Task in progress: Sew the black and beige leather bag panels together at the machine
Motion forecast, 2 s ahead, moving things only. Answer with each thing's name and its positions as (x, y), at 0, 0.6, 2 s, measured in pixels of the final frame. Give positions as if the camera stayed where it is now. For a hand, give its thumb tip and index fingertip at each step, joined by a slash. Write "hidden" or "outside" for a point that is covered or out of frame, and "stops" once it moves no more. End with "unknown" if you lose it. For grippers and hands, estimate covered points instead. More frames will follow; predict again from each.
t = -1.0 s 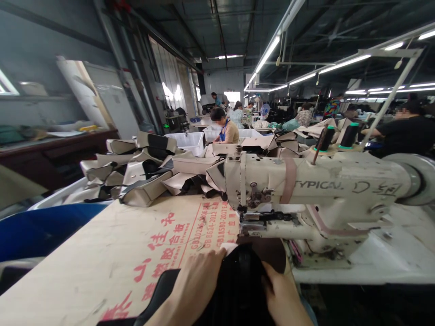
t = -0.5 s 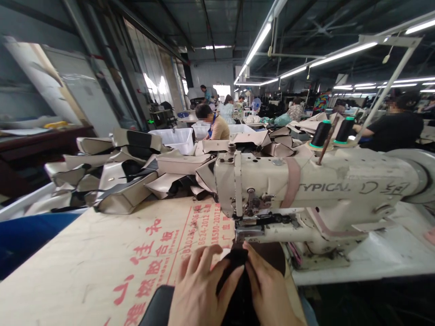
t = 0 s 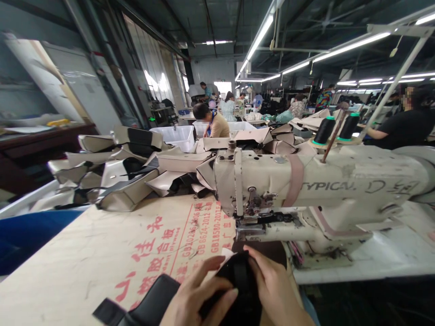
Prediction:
black and beige leather bag piece: (228, 299) (228, 290) (223, 301)
left hand: (230, 294)/(231, 287) (232, 271)/(241, 270) (226, 269)/(241, 250)
right hand: (253, 262)/(243, 251) (252, 268)/(242, 270) (249, 255)/(243, 256)

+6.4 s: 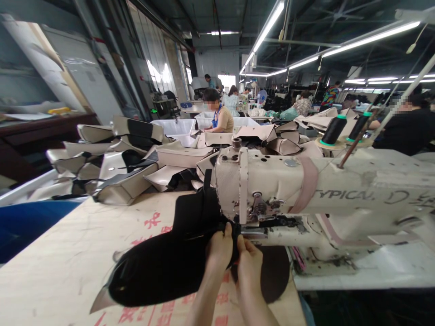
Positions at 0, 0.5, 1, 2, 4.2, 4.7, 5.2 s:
black and beige leather bag piece: (173, 258) (175, 259) (174, 259) (173, 259) (168, 249) (167, 252) (116, 272)
right hand: (239, 236)/(232, 242) (239, 236)/(232, 242) (252, 238)/(249, 248) (288, 254)/(286, 253) unknown

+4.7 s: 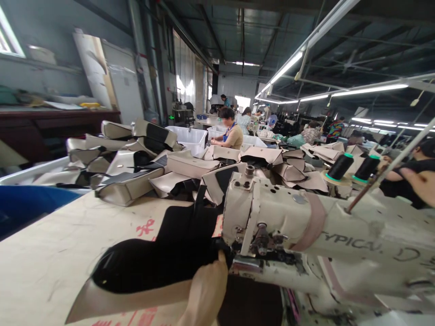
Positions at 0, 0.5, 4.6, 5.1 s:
black and beige leather bag piece: (160, 267) (106, 280) hidden outside
left hand: (213, 271)/(222, 251) (138, 298)/(163, 270) unknown

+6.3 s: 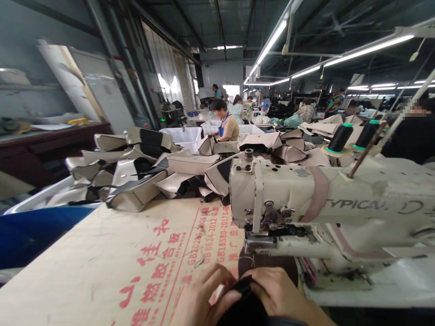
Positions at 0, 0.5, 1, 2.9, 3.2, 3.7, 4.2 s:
black and beige leather bag piece: (245, 308) (244, 309) (244, 324) (213, 283) (211, 293) (214, 289) (216, 289)
left hand: (237, 287)/(236, 289) (244, 261)/(231, 281) (227, 310)/(239, 282) (236, 225)/(235, 232) (250, 239)/(237, 234) (250, 237)/(239, 233) (242, 234)/(238, 233)
right hand: (251, 288)/(241, 285) (255, 284)/(244, 272) (256, 286)/(246, 285) (247, 244)/(238, 248) (250, 242)/(240, 245) (249, 243)/(239, 244) (249, 242)/(240, 241)

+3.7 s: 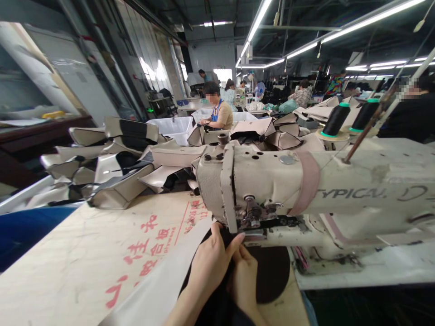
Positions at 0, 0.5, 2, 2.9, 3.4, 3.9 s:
black and beige leather bag piece: (194, 294) (196, 295) (194, 304) (200, 301) (201, 302) (204, 299)
left hand: (235, 234)/(224, 231) (226, 231)/(223, 231) (227, 228)/(224, 229) stops
right hand: (233, 242)/(224, 242) (234, 240)/(225, 238) (235, 244)/(227, 257) (378, 271)/(388, 253) (335, 270)/(331, 257) (236, 242)/(239, 262)

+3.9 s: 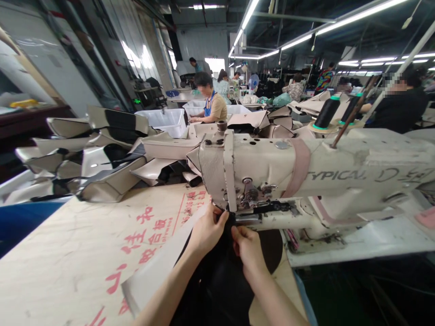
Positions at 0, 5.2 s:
black and beige leather bag piece: (204, 276) (140, 324)
left hand: (226, 213)/(222, 215) (146, 323)/(168, 304)
right hand: (233, 227)/(236, 244) (212, 299)/(193, 278)

